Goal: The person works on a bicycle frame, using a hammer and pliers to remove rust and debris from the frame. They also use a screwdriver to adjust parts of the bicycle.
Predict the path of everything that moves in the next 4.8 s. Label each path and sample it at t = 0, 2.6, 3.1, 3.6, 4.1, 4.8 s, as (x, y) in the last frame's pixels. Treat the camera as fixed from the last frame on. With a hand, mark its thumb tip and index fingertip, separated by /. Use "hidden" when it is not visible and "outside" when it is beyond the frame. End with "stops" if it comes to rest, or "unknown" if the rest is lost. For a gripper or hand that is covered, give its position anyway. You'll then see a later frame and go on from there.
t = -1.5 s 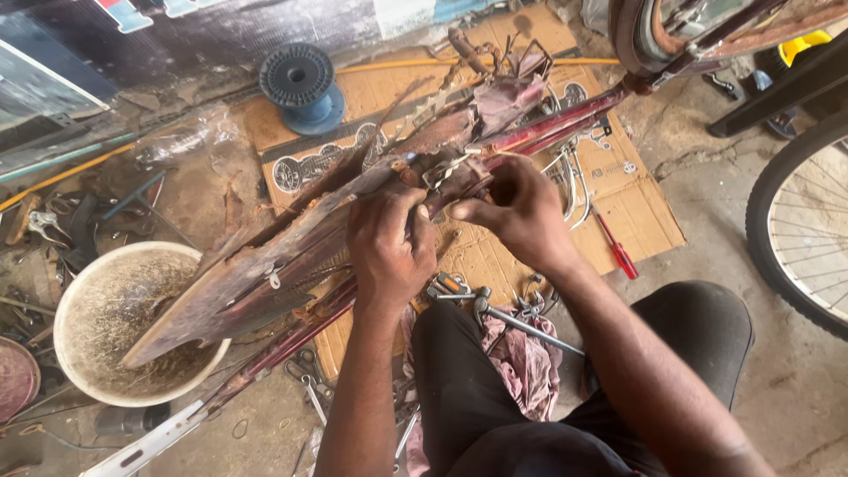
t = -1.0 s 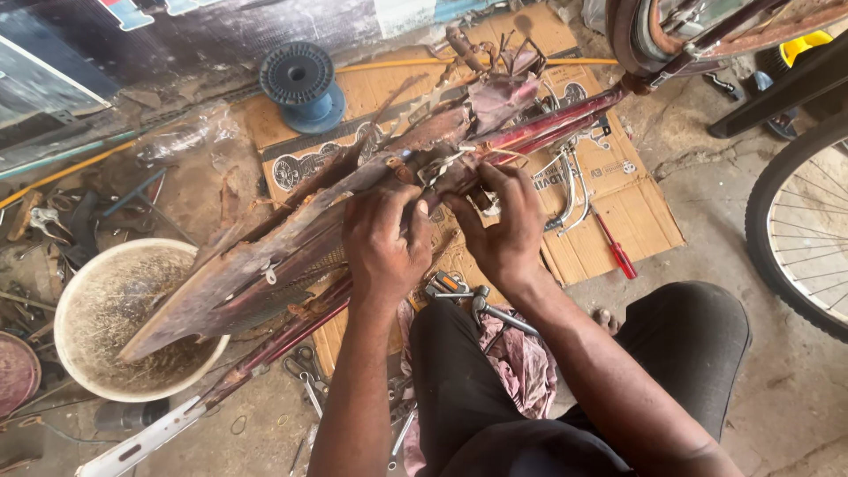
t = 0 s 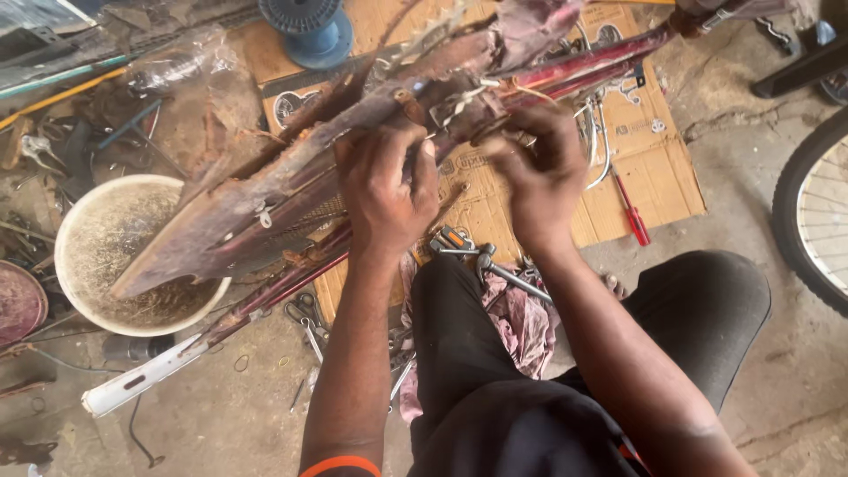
red-handled slip-joint pliers: (538, 270) (538, 270) (535, 276) (545, 217) (623, 293) (599, 192)
steel-handled hammer: (511, 278) (513, 278) (518, 307) stops
rusty red bicycle frame with chain guard: (437, 117) hidden hidden (345, 204) (449, 125) (449, 125)
right hand: (504, 131)/(518, 113) (537, 282)/(537, 282) (519, 286)/(530, 288) (534, 213)/(529, 214) (586, 230)/(567, 233) (543, 193)/(532, 195)

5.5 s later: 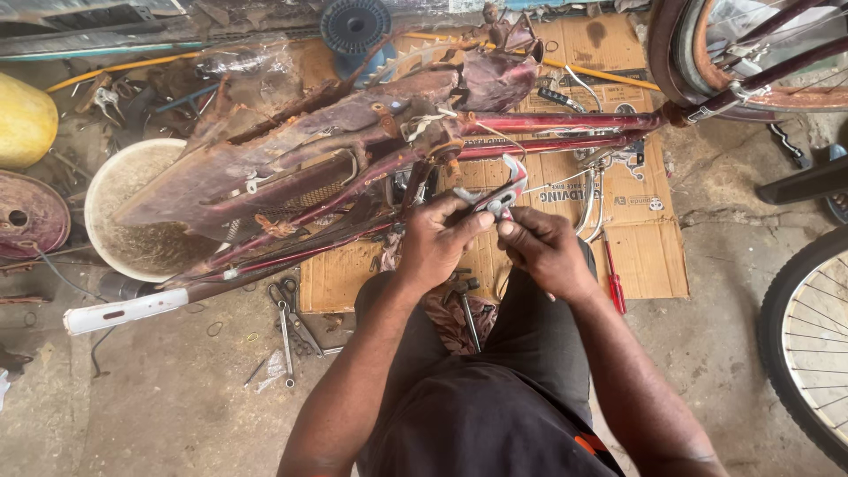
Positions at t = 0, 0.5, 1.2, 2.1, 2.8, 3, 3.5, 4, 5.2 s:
red-handled slip-joint pliers: (498, 197) (498, 196) (498, 216) (499, 66) (501, 58) (499, 62) (474, 67) (496, 57) hidden
left hand: (489, 217)/(488, 211) (490, 216)/(490, 216) (490, 199)/(498, 206) (512, 112)/(518, 85) (510, 98)/(524, 71) (503, 112)/(513, 86) (503, 118)/(496, 106) (523, 95)/outside (401, 118)/(367, 85)
right hand: (495, 230)/(489, 237) (505, 227)/(499, 229) (506, 324)/(485, 325) (553, 10)/outside (570, 26)/outside (582, 21)/outside outside outside/(429, 10) (284, 123)/(287, 135)

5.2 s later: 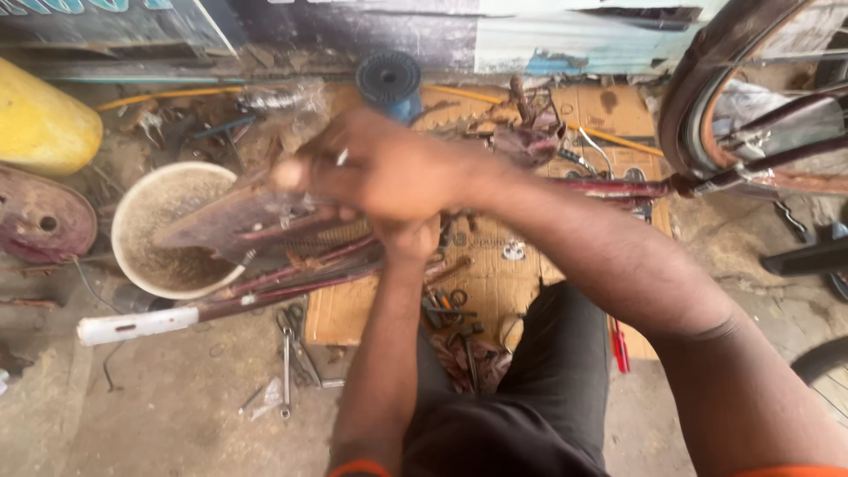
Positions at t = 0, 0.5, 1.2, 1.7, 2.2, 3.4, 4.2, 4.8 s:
red-handled slip-joint pliers: hidden (587, 215) (541, 291) (533, 292) (526, 298) (528, 149) (440, 186) (460, 180)
left hand: (429, 176)/(401, 146) (563, 252)/(559, 206) (455, 165)/(424, 105) (453, 152)/(414, 95) (450, 113)/(410, 81) (505, 181)/(496, 166) (455, 217)/(440, 188) (456, 210)/(437, 190)
right hand: (329, 176)/(327, 183) (747, 151)/(683, 170) (651, 228)/(607, 235) (636, 225)/(592, 232) (620, 222)/(573, 235) (617, 106)/(582, 70) (343, 121)/(319, 105) (431, 176)/(387, 132)

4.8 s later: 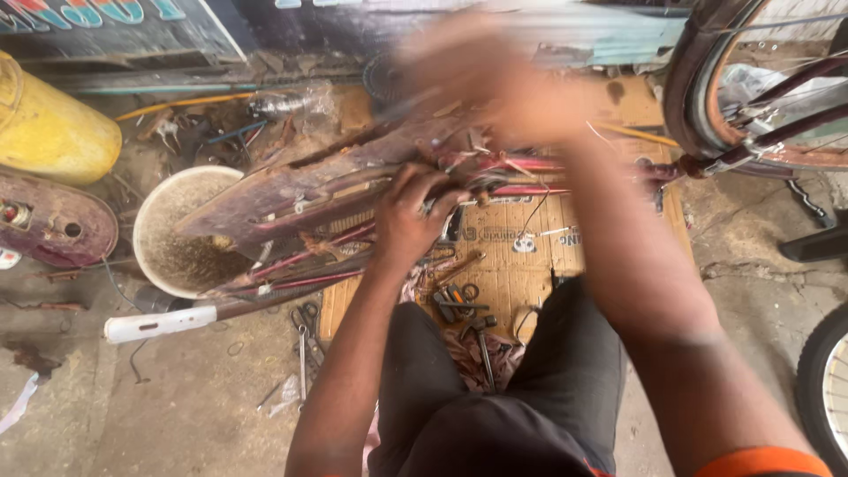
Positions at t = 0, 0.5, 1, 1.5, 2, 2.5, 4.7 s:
red-handled slip-joint pliers: (470, 156) (552, 146) (532, 136) (477, 131) (540, 145) (547, 147) (457, 161)
right hand: (441, 151)/(397, 113) (711, 66)/(641, 79) (589, 43)/(525, 43) (413, 61)/(380, 49) (646, 92)/(634, 47) (666, 79)/(659, 52) (385, 145)/(362, 115)

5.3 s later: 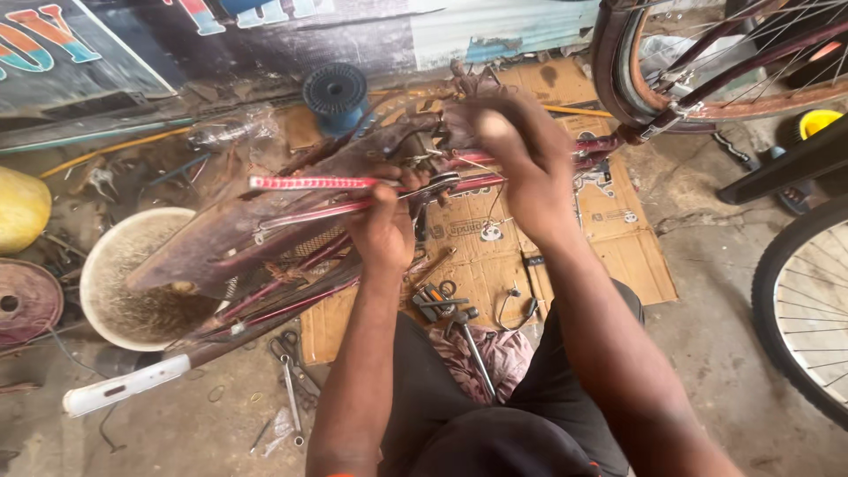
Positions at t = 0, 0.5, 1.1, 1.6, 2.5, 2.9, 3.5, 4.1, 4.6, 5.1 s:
red-handled slip-joint pliers: (358, 196) (313, 190) (364, 182) (355, 188) (379, 191) (357, 207) (358, 203) (406, 190) stops
rusty red bicycle frame with chain guard: (421, 162) (424, 169) (417, 164) (414, 160) (415, 161) (422, 157) (424, 153) (434, 177) stops
left hand: (378, 192)/(392, 169) (280, 183)/(336, 165) (374, 182)/(377, 190) (370, 185)/(377, 195) (394, 191)/(388, 190) (379, 196)/(377, 201) (380, 197)/(372, 205) (419, 193)/(407, 200) stops
right hand: (461, 141)/(447, 119) (465, 170)/(443, 183) (437, 166)/(423, 176) (426, 173)/(430, 159) (435, 173)/(431, 190) (411, 184)/(427, 176) (418, 184)/(430, 173) (432, 191)/(456, 184) (435, 193)/(456, 193) (461, 176)/(459, 182)

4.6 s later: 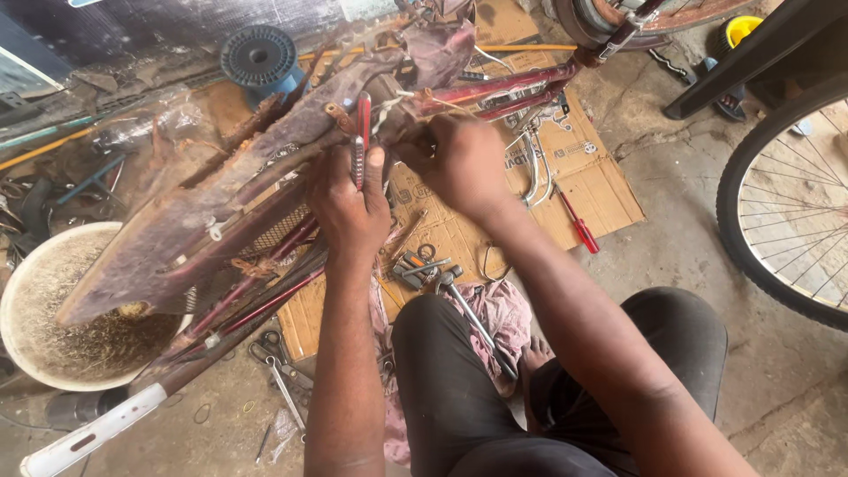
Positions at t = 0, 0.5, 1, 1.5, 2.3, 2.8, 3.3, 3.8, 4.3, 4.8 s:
red-handled slip-joint pliers: (360, 148) (362, 145) (357, 142) (354, 140) (355, 138) (351, 132) (349, 131) (343, 142) (342, 132) (355, 127)
rusty red bicycle frame with chain guard: (387, 122) (388, 122) (387, 119) (387, 122) (385, 115) (383, 110) (392, 106) (387, 111) (386, 102) (394, 102)
left hand: (378, 147)/(365, 158) (377, 145)/(367, 154) (375, 143)/(366, 146) (375, 141)/(365, 143) (377, 137)/(363, 137) (375, 136)/(361, 137) (372, 134)/(364, 131) (369, 138)/(354, 144) (367, 132)/(357, 133) (377, 130)/(364, 120)
right hand: (396, 148)/(417, 145) (421, 124)/(419, 132) (422, 121)/(423, 130) (408, 125)/(423, 128) (395, 146)/(397, 158) (406, 129)/(424, 134) outside (400, 143)/(421, 152) (390, 106)/(411, 128) (390, 114)/(397, 125)

